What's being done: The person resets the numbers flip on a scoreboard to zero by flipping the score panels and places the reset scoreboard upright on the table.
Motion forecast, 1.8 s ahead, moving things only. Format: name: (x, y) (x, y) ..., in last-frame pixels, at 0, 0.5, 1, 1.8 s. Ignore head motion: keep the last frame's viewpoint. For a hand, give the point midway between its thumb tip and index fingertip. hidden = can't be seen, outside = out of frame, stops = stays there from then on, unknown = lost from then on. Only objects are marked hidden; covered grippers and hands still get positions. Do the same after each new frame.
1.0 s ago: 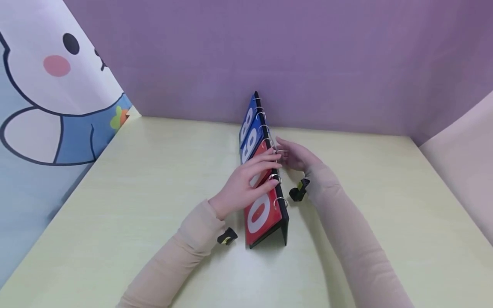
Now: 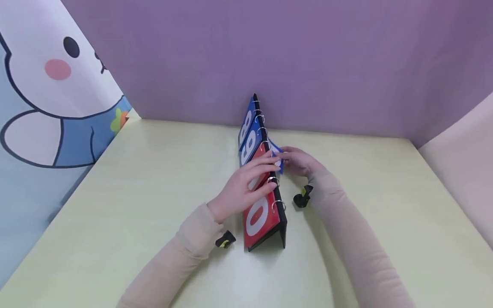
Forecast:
blue number card with white 9 and 0: (276, 156) (297, 120) (287, 98) (241, 145)
right hand: (275, 154) (310, 107) (271, 118) (250, 141)

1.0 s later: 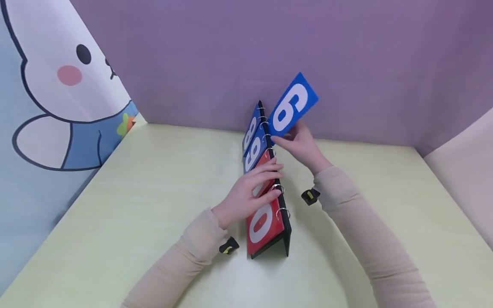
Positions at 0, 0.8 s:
blue number card with white 9 and 0: (292, 105) (246, 151)
right hand: (276, 124) (255, 146)

